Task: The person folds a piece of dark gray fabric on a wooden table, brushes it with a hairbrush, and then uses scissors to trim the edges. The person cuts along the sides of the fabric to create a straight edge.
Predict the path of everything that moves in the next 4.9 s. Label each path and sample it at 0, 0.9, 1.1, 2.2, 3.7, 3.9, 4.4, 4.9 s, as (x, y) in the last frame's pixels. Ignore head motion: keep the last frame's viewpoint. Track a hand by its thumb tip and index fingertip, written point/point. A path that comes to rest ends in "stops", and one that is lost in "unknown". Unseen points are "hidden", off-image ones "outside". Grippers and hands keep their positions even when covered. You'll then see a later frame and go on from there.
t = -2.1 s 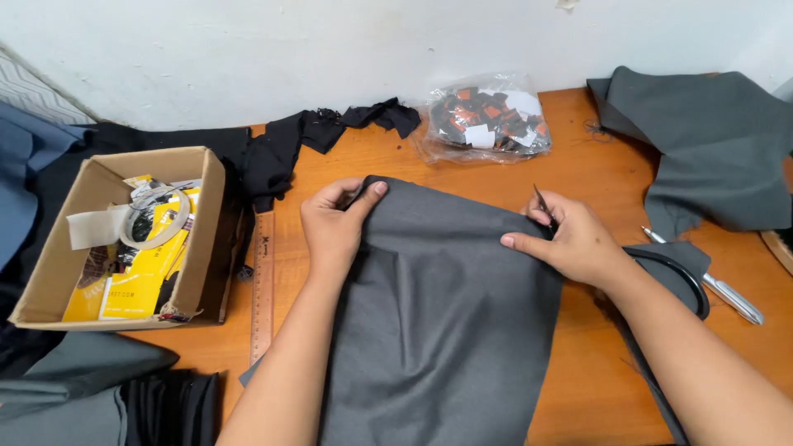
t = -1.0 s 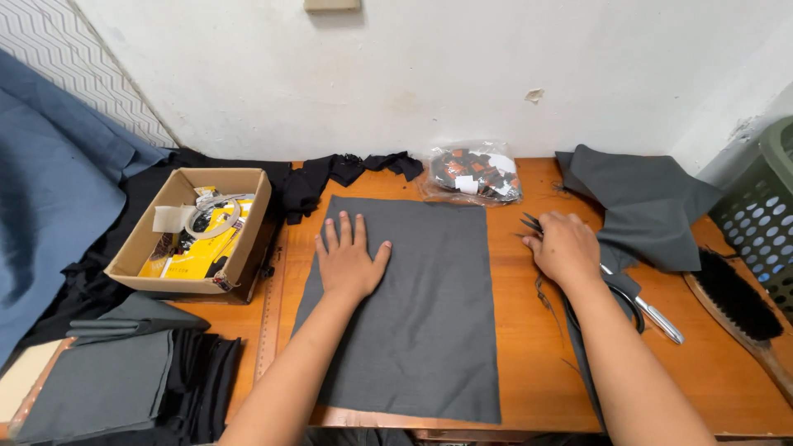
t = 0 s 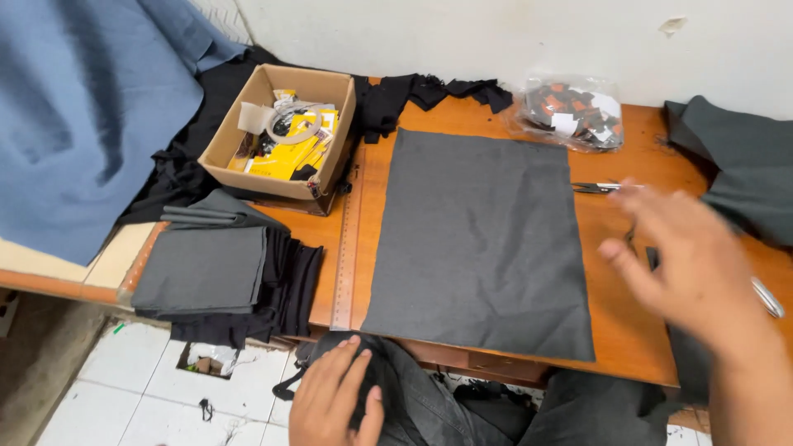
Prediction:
dark gray rectangular fabric piece: (481, 238) (460, 301) (466, 325) (474, 272) (482, 285) (480, 291) stops
left hand: (374, 387)/(369, 354) (338, 418)/(355, 418) outside/(342, 435) (372, 228)/(361, 206) (475, 315)/(457, 251) (437, 252)/(429, 224) (403, 237)/(404, 224) (399, 237)/(395, 235)
right hand: (608, 245)/(614, 203) (591, 434)/(572, 416) outside/(596, 438) (562, 221)/(573, 204) (559, 225)/(556, 205) (555, 226)/(551, 221) (557, 222)/(561, 221) (556, 220)/(558, 220)

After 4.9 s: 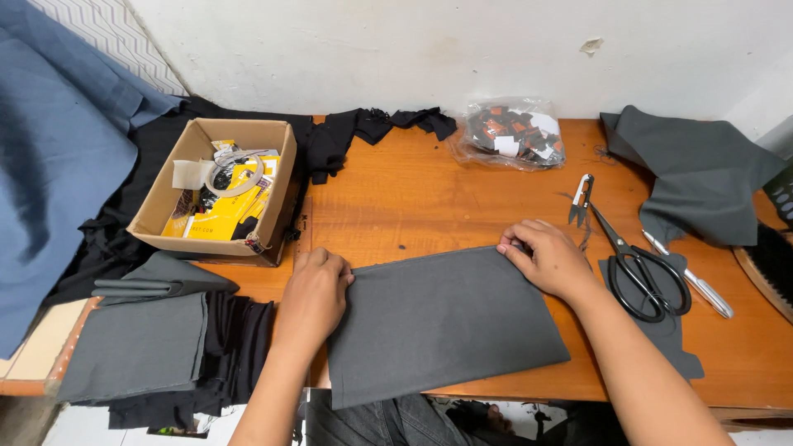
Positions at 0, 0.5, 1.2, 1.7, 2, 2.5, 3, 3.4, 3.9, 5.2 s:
dark gray rectangular fabric piece: (441, 322) (443, 313) (441, 314) (429, 316) (468, 292) (466, 292) (448, 292) (452, 294) (454, 289) (493, 308)
left hand: (349, 279)/(345, 278) (447, 334)/(435, 282) (455, 355)/(423, 287) (411, 333)/(377, 285) (354, 335)/(337, 297) (390, 393)/(379, 374) (380, 392)/(388, 381) (386, 399)/(386, 384) (371, 367)/(376, 348) (443, 424)/(456, 408)
right hand: (503, 245)/(505, 245) (501, 243)/(505, 246) (510, 231)/(516, 232) (456, 318)/(440, 270) (497, 283)/(488, 223) (466, 337)/(440, 274) (478, 284)/(472, 232) (481, 286)/(475, 234) (476, 289)/(468, 258) (435, 337)/(412, 313)

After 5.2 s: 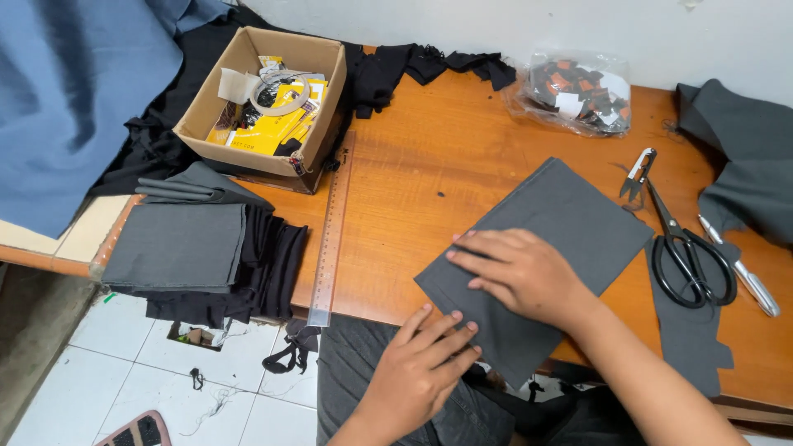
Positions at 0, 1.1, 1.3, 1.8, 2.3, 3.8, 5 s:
dark gray rectangular fabric piece: (535, 263) (539, 262) (528, 274) (521, 290) (525, 280) (440, 236) (444, 244)
left hand: (465, 364)/(480, 352) (428, 297)/(427, 297) (419, 302)/(419, 302) (361, 326)/(343, 340) (366, 290)/(362, 273) (411, 255)/(402, 198) (371, 377)/(360, 354)
right hand: (468, 282)/(449, 256) (482, 293)/(481, 300) (580, 311)/(581, 343) (643, 383)/(668, 392) (688, 328)/(680, 318) (537, 341)/(534, 295) (592, 437)/(586, 418)

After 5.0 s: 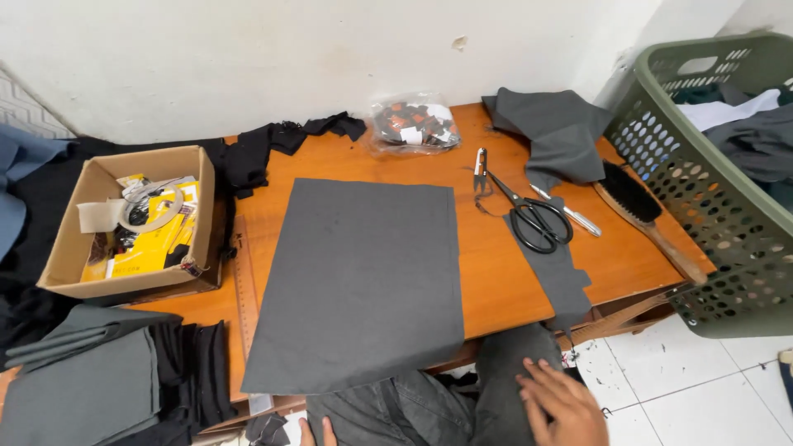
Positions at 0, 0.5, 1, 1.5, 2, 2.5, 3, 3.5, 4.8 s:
dark gray rectangular fabric piece: (365, 282) (374, 274) (381, 287) (377, 296) (386, 295) (390, 288) (405, 286) (437, 272) (421, 263)
wooden hairbrush with black bristles: (642, 213) (642, 213) (584, 203) (343, 180) (333, 224) (341, 203) (376, 201) (427, 191) (427, 220)
left hand: (344, 434)/(325, 417) (331, 385)/(328, 408) (358, 379)/(364, 422) (362, 385)/(349, 431) (331, 393)/(327, 432) (317, 396)/(323, 432) (341, 396)/(345, 432) (402, 400)/(411, 407) (305, 379)/(295, 370)
right hand: (529, 388)/(520, 375) (636, 241)/(634, 233) (553, 248)/(553, 235) (371, 209)/(369, 210) (367, 243)/(359, 237) (369, 230)/(363, 225) (399, 219)/(389, 212) (457, 206)/(440, 210) (388, 372)/(365, 316)

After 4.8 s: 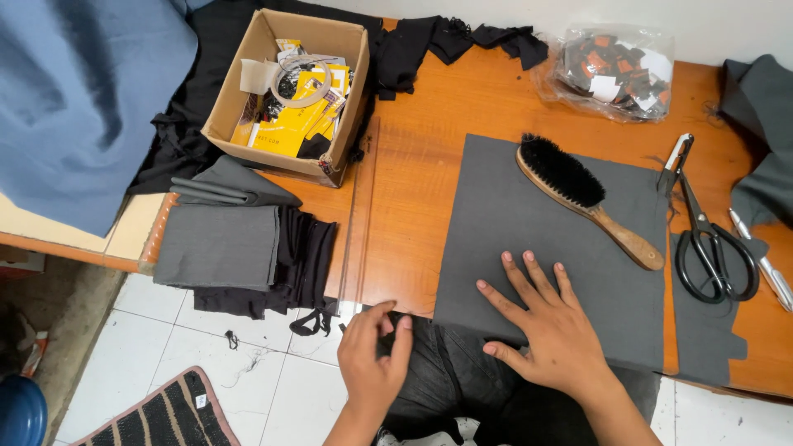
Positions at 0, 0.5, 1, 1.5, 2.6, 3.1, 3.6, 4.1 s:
left hand: (404, 318)/(398, 306) (443, 313)/(446, 313) (435, 329)/(442, 329) (407, 317)/(410, 316) (351, 259)/(351, 263) (366, 299)/(360, 331) (438, 306)/(443, 308) (409, 284)/(411, 283)
right hand: (481, 346)/(479, 283) (507, 368)/(494, 296) (517, 306)/(512, 254) stops

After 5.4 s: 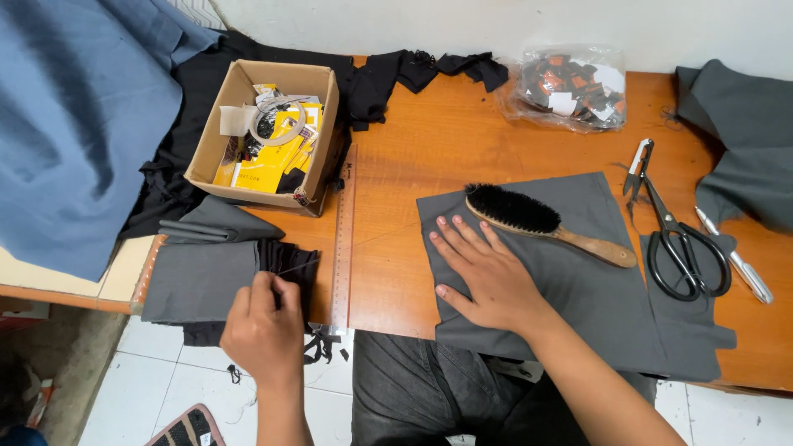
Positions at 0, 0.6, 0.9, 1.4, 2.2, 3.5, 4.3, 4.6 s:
left hand: (261, 281)/(271, 285) (154, 286)/(165, 293) (353, 342)/(350, 354) (413, 332)/(408, 313) (349, 290)/(350, 294) (224, 342)/(236, 342) (312, 318)/(304, 316) (333, 306)/(323, 302)
right hand: (437, 286)/(431, 235) (442, 279)/(434, 233) (446, 218)/(434, 181) (504, 317)/(494, 273) (502, 321)/(493, 276) (440, 294)/(422, 254) (423, 286)/(406, 243) (415, 286)/(393, 249)

